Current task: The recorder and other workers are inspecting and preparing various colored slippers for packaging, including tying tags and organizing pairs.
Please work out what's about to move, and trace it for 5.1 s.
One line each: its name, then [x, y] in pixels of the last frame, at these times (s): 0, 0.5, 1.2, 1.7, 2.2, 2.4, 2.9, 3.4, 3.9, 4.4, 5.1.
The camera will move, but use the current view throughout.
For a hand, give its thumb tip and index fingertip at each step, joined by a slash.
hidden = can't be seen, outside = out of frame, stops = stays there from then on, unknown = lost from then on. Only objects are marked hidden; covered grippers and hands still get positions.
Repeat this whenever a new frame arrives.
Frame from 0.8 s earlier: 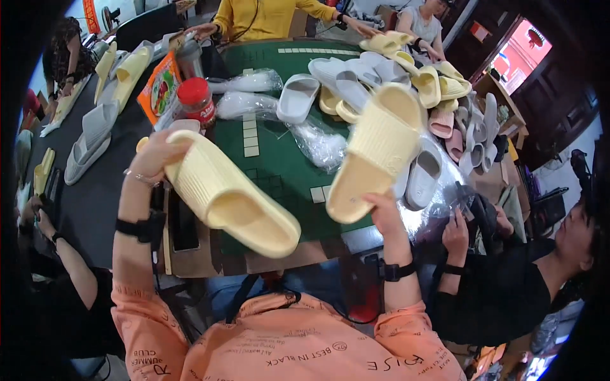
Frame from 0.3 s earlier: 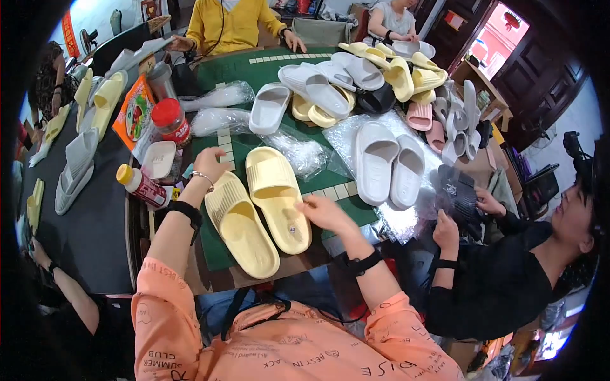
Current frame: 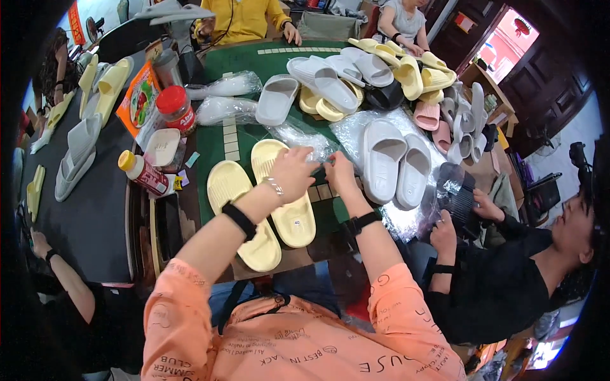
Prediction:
thin clear plastic tag fastener: hidden hidden [347, 232] hidden hidden hidden hidden hidden hidden [249, 149] [241, 151]
left hand: [310, 178]/[315, 165] [305, 184]/[309, 166] [337, 227]/[342, 236] [266, 207]/[273, 207] [227, 167]/[224, 174] [236, 169]/[233, 171] [251, 152]/[254, 156] [254, 153]/[258, 159] [259, 147]/[265, 151] [241, 148]/[250, 145] [233, 152]/[237, 149]
right hand: [328, 163]/[332, 162] [355, 209]/[355, 211] [358, 234]/[362, 232] [275, 230]/[268, 238] [245, 214]/[240, 217] [235, 203]/[229, 205] [317, 243]/[316, 242] [282, 202]/[280, 198] [275, 202]/[277, 198] [251, 152]/[248, 150] [249, 154]/[249, 155]

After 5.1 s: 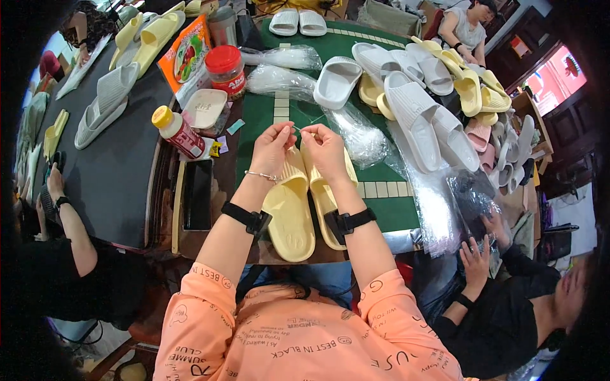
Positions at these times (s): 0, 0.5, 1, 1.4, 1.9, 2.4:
left hand: [287, 127]/[291, 125] [289, 129]/[293, 125] [290, 129]/[294, 127] [292, 130]/[294, 130] [288, 133]/[292, 133] [271, 127]/[273, 128]
right hand: [304, 133]/[303, 134] [303, 135]/[302, 137] [302, 134]/[302, 135] [303, 133]/[303, 135] [297, 133]/[298, 134] [282, 213]/[286, 195]

